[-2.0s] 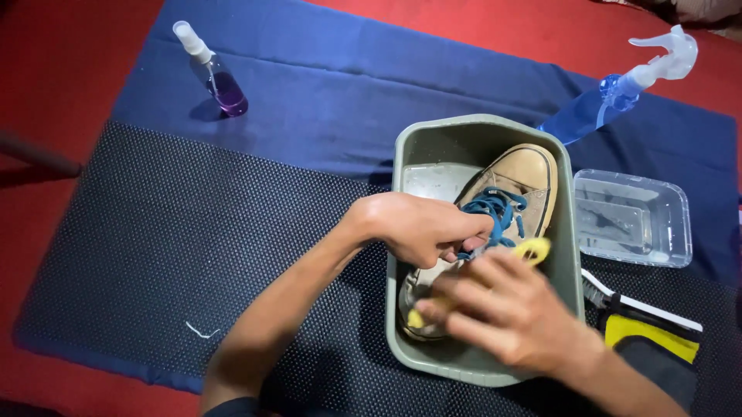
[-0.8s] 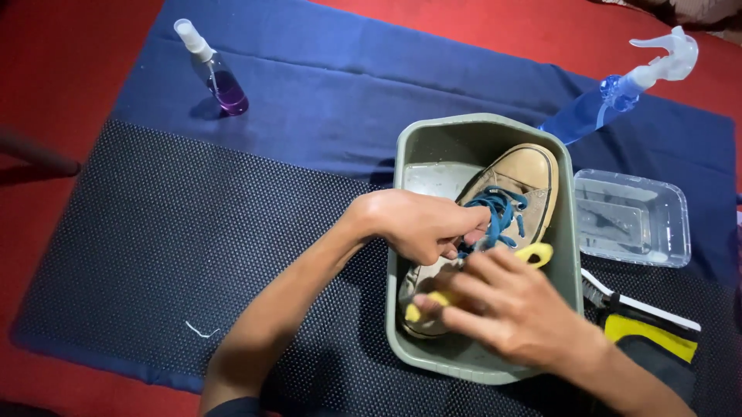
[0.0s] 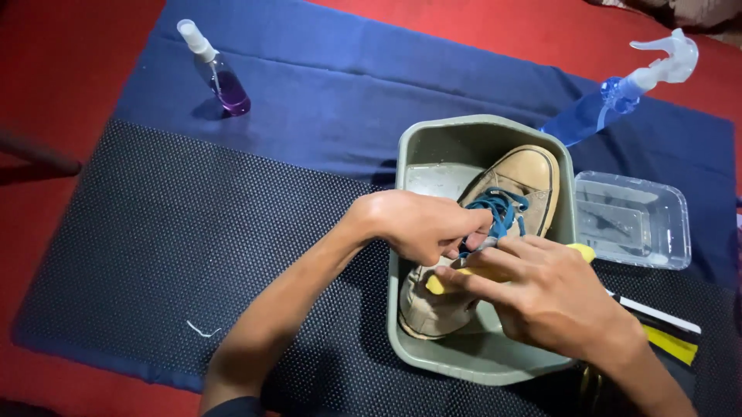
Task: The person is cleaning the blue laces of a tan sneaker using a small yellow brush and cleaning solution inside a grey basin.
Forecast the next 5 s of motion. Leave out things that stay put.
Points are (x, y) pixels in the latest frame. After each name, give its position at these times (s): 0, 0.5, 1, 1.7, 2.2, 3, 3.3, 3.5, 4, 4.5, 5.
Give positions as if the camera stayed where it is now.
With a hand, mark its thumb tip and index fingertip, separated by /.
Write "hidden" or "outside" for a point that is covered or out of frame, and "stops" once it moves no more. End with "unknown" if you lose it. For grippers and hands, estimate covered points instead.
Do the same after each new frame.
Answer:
yellow scrub brush: (504, 270) (515, 303) (510, 310) (484, 293) (503, 294) (532, 273) (507, 261) (491, 276) (520, 252) (520, 239) (558, 219)
left hand: (439, 262)/(463, 245) (423, 245)/(460, 244) (424, 244)/(461, 244) (433, 254)/(469, 250) (431, 249)/(472, 248) (420, 246)/(466, 250) (422, 251)/(461, 244) (427, 257)/(469, 248) (416, 262)/(467, 240) (418, 266)/(462, 230) (415, 268)/(467, 235)
right hand: (498, 293)/(444, 273) (496, 324)/(452, 301) (497, 337)/(445, 309) (459, 318)/(445, 304) (498, 311)/(436, 304) (519, 292)/(466, 274) (471, 284)/(459, 291) (458, 310)/(434, 307) (468, 283)/(448, 285) (472, 269)/(452, 268) (505, 244)/(462, 250)

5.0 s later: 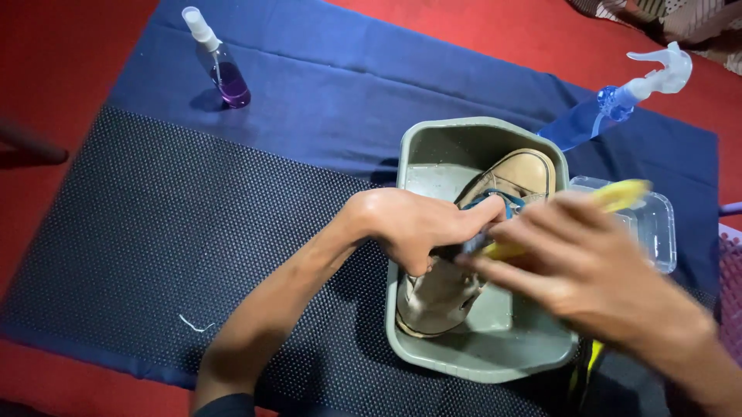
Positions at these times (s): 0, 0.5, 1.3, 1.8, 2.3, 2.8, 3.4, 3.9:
yellow scrub brush: (562, 220) (500, 254) (529, 258) (530, 254) (520, 249) (515, 258) (504, 270) (503, 282)
left hand: (418, 267)/(470, 234) (423, 276)/(472, 237) (428, 283)/(477, 245) (418, 279)/(476, 250) (437, 284)/(469, 248) (434, 283)/(470, 250) (434, 269)/(472, 252) (434, 269)/(473, 252)
right hand: (509, 244)/(467, 249) (471, 281)/(452, 287) (507, 288)/(457, 283) (487, 280)/(445, 275) (478, 279)/(434, 273) (474, 286)/(439, 283) (466, 304)/(448, 294) (469, 311)/(434, 300)

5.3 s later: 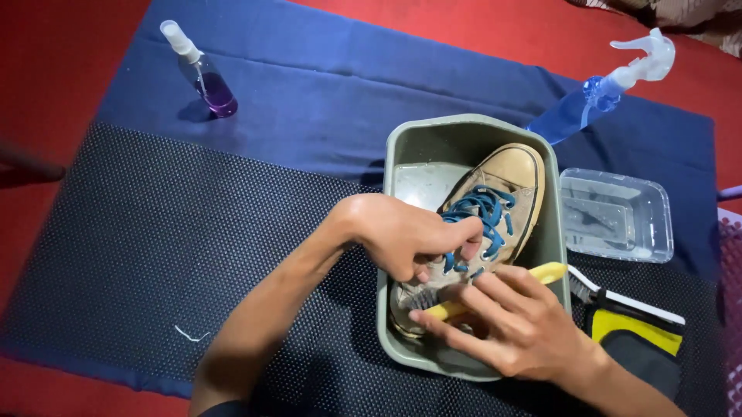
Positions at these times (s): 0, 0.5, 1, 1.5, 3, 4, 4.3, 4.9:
yellow scrub brush: (492, 294) (499, 287) (504, 295) (613, 266) (542, 286) (520, 287) (531, 277) (551, 269)
tan sneaker with blue laces: (471, 235) (475, 233) (477, 233) (478, 236) (489, 238) stops
left hand: (412, 273)/(459, 258) (406, 271)/(468, 251) (408, 275)/(465, 253) (411, 289)/(465, 237) (492, 236)/(460, 240) stops
right hand: (452, 312)/(414, 312) (460, 307)/(424, 303) (472, 312)/(426, 307) (599, 274)/(535, 268) (483, 303)/(456, 288) (477, 307)/(473, 314) (485, 293)/(459, 292) (511, 277)/(478, 267)

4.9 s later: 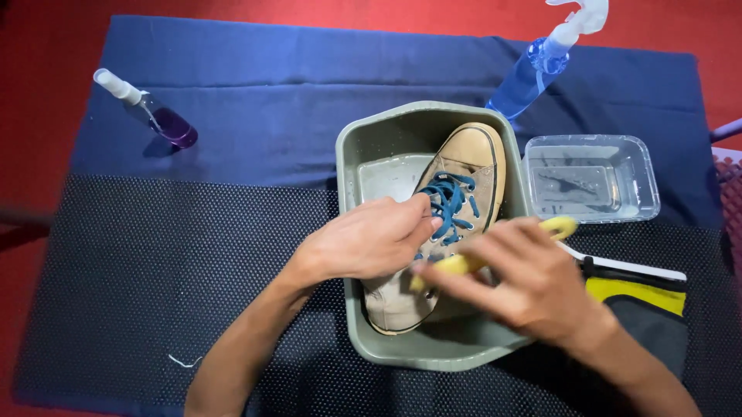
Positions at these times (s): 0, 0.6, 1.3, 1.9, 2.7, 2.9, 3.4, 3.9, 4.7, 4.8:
yellow scrub brush: (492, 254) (516, 243) (496, 252) (514, 241) (509, 244) (494, 256) (485, 267) (536, 232) (526, 220) (501, 230)
left hand: (437, 223)/(409, 233) (448, 225)/(414, 237) (446, 225)/(416, 236) (446, 228)/(417, 237) (449, 237)/(418, 237) (450, 234)/(420, 237) (450, 231)/(419, 233) (438, 235)/(405, 249) (430, 238)/(412, 244) (426, 238)/(406, 241)
right hand: (454, 267)/(419, 261) (492, 272)/(443, 257) (466, 278)/(434, 278) (493, 260)/(443, 262) (485, 262)/(439, 263) (462, 284)/(433, 280) (449, 298)/(417, 291) (530, 238)/(469, 251) (509, 252)/(460, 241) (478, 258)/(438, 255)

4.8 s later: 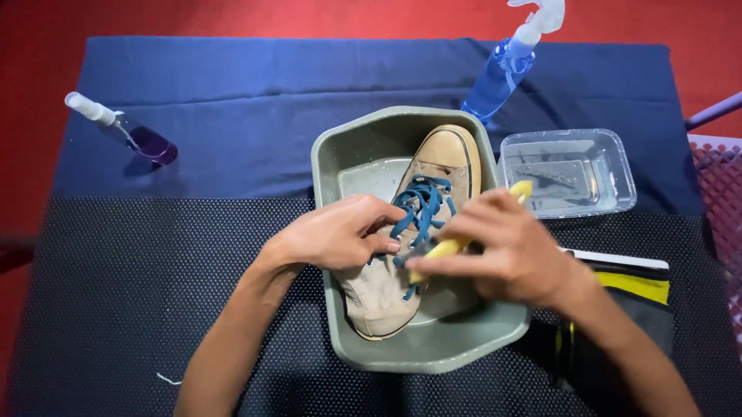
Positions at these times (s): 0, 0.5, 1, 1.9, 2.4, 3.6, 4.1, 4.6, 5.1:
yellow scrub brush: (470, 232) (464, 243) (464, 246) (494, 218) (495, 219) (470, 238) (468, 239) (475, 238) (485, 230)
left hand: (402, 243)/(381, 248) (392, 257)/(390, 254) (393, 253)/(401, 250) (393, 261)/(406, 244) (393, 261)/(407, 228) (372, 274)/(390, 256) (368, 267)/(399, 245) (369, 264)/(400, 237) (371, 267)/(401, 237)
right hand: (449, 261)/(410, 260) (432, 258)/(396, 267) (431, 253)/(392, 264) (476, 245)/(424, 222) (490, 236)/(422, 225) (437, 266)/(408, 248) (454, 249)/(409, 237) (476, 251)/(416, 226) (490, 248)/(422, 222)

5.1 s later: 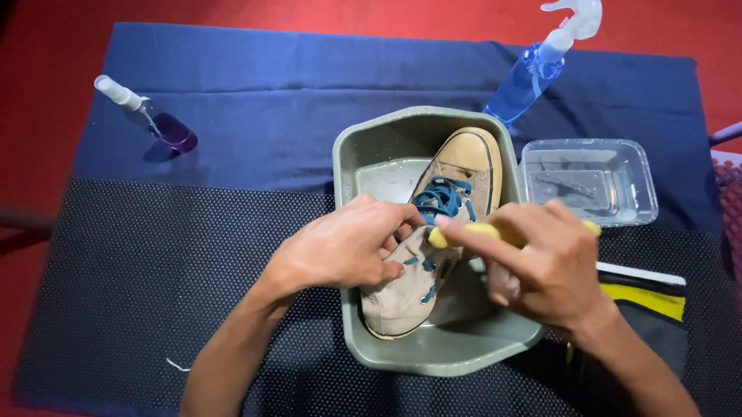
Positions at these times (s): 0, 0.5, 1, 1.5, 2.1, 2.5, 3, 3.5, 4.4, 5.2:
yellow scrub brush: (510, 234) (508, 239) (528, 218) (664, 224) (644, 222) (655, 263) (677, 265) (532, 281) (455, 277) (480, 255)
left hand: (391, 265)/(422, 236) (389, 263)/(429, 238) (391, 267)/(429, 241) (362, 297)/(384, 243) (360, 277)/(359, 260) (373, 282)/(365, 271) (387, 280)/(371, 266) (392, 279)/(396, 245) (384, 276)/(397, 248) (390, 272)/(396, 246)
right hand: (513, 252)/(446, 222) (500, 246)/(444, 225) (532, 218)/(470, 196) (629, 226)/(631, 201) (624, 223)/(621, 193) (632, 259)/(633, 228) (657, 259)/(664, 231) (524, 288)/(501, 266) (441, 304)/(403, 268) (482, 260)/(430, 239)

